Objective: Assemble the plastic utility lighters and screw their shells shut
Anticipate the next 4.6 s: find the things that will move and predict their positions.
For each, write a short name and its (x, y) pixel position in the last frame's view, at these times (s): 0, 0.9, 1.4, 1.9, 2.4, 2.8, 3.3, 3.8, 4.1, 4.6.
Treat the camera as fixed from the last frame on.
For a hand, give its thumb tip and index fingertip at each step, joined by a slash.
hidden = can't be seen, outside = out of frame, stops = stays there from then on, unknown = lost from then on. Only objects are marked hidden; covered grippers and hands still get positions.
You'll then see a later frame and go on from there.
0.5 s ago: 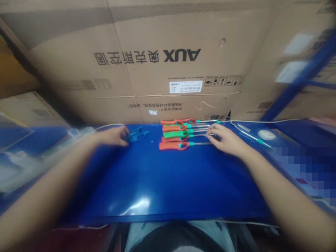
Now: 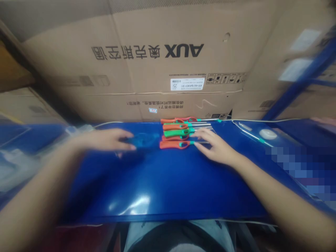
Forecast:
blue lighter shell half: (149, 146) (186, 175) (184, 165) (181, 156) (178, 153) stops
blue lighter shell half: (149, 137) (187, 153) (205, 132) (184, 171) (187, 167) (184, 166) (178, 166) (178, 166) (180, 165) (180, 164)
metal nozzle tube with green collar: (259, 139) (259, 139) (259, 139) (259, 139) (251, 133) (244, 128) (208, 137) (200, 154) (207, 160) (202, 164)
right hand: (197, 145)/(191, 140) (196, 144)/(194, 147) (204, 136)/(203, 136) (191, 164)/(196, 163) (243, 132)/(244, 129) (240, 132)/(240, 130) (205, 140)/(208, 139) (199, 156)/(198, 155) (201, 166)/(202, 166) (201, 166)/(202, 169)

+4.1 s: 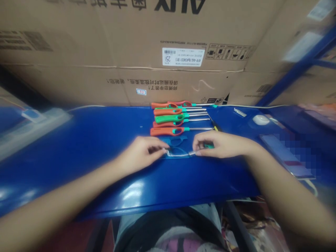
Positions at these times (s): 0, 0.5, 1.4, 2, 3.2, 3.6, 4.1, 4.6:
metal nozzle tube with green collar: (204, 148) (197, 151) hidden hidden hidden hidden hidden hidden
left hand: (166, 151)/(170, 148) (165, 152)/(169, 152) (165, 150)/(169, 149) (166, 151)/(170, 151) (164, 160)/(166, 156) (163, 156)/(164, 153) (164, 156)/(166, 151) (164, 157)/(173, 152)
right hand: (197, 154)/(197, 154) (196, 154)/(196, 156) (198, 156)/(197, 161) (176, 159)/(175, 157) (178, 151)/(182, 150) (181, 154)/(180, 156) (180, 154)/(180, 156) (181, 151)/(182, 154)

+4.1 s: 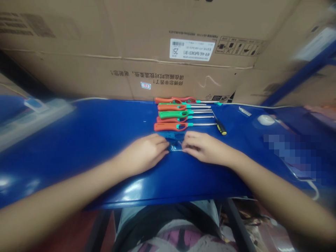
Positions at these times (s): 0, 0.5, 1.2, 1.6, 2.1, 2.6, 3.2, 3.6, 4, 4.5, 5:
blue lighter shell half: (174, 146) (178, 146) (178, 148) (178, 148) (178, 147) (178, 148) (178, 147) (179, 147) (179, 147) (181, 147) (182, 147)
metal nozzle tube with green collar: hidden hidden hidden hidden hidden (217, 144) (211, 145) (206, 145) (201, 146) (210, 146) (210, 146)
left hand: (168, 152)/(170, 147) (168, 152)/(178, 148) (170, 154)/(177, 154) (170, 154)/(178, 153) (171, 155)/(178, 153) (172, 156)/(177, 153) (172, 155)/(177, 156) (172, 154)/(180, 153) (171, 154)/(179, 153) (170, 155)/(178, 153) (170, 155)/(182, 155)
right hand: (185, 150)/(184, 152) (186, 148)/(186, 150) (188, 151)/(184, 152) (189, 148)/(186, 151) (186, 148)/(187, 150) (185, 146)/(182, 148) (187, 148)/(187, 149) (187, 149)/(186, 151) (189, 152)/(186, 152) (239, 110)/(238, 105) (218, 110)/(219, 102)

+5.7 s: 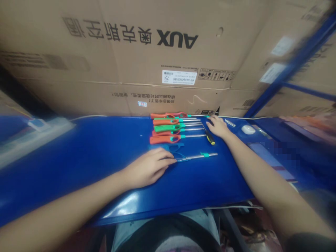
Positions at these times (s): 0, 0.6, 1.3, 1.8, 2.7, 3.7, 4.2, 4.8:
blue lighter shell half: (176, 157) (176, 157) (174, 157) (175, 158) (171, 160) stops
small green plastic trigger: (208, 117) (212, 125) (187, 149) (186, 150) (173, 158) (170, 158) (170, 158) (171, 161)
left hand: (167, 167)/(179, 164) (167, 165)/(178, 164) (170, 162)/(172, 163) (171, 165)/(172, 167) (170, 165)/(170, 155) (169, 166)/(168, 158) (169, 166)/(167, 159) (169, 166)/(172, 159)
right hand: (207, 122)/(206, 119) (209, 125)/(208, 124) (182, 156)/(185, 151) (191, 151)/(191, 152) (179, 160)/(181, 162) (177, 160)/(179, 163) (178, 160)/(179, 164) (180, 162)/(180, 164)

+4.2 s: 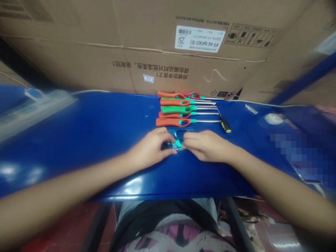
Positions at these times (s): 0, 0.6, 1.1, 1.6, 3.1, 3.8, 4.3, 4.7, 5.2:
blue lighter shell half: (176, 146) (178, 146) (183, 146) (183, 146) (176, 148) stops
clear gas tank with white valve: (251, 109) (251, 109) (247, 108) (244, 107) (171, 138) (168, 141) (172, 146) stops
left hand: (175, 152)/(174, 144) (176, 152)/(180, 144) (177, 155)/(181, 145) (172, 156)/(181, 147) (172, 146)/(173, 140) (170, 149)/(170, 145) (171, 152)/(176, 147) stops
right hand: (187, 146)/(188, 150) (189, 149)/(188, 151) (233, 105)/(232, 99) (240, 114)/(239, 109) (179, 151)/(176, 148) (179, 145)/(184, 145) (179, 148)/(184, 152) stops

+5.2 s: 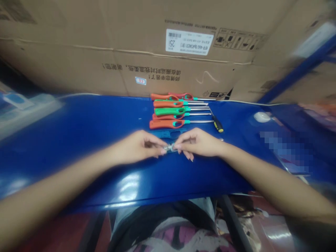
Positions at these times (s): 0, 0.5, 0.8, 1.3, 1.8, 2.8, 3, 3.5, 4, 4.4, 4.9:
left hand: (166, 154)/(172, 149) (170, 153)/(172, 149) (171, 152)/(173, 147) (170, 149)/(172, 145) (170, 147)/(173, 144) (171, 148)/(173, 144) (170, 148)/(170, 144) (163, 151)/(165, 149) (161, 149)/(164, 149) (160, 150)/(163, 149) (157, 152)/(162, 149)
right hand: (173, 149)/(178, 153) (174, 149)/(179, 151) (173, 149)/(179, 150) (174, 144)/(178, 145) (172, 143)/(178, 145) (173, 143)/(177, 144) (175, 142)/(177, 143) (185, 148)/(182, 149) (185, 145)/(182, 147) (185, 147)/(182, 149) (185, 147)/(184, 151)

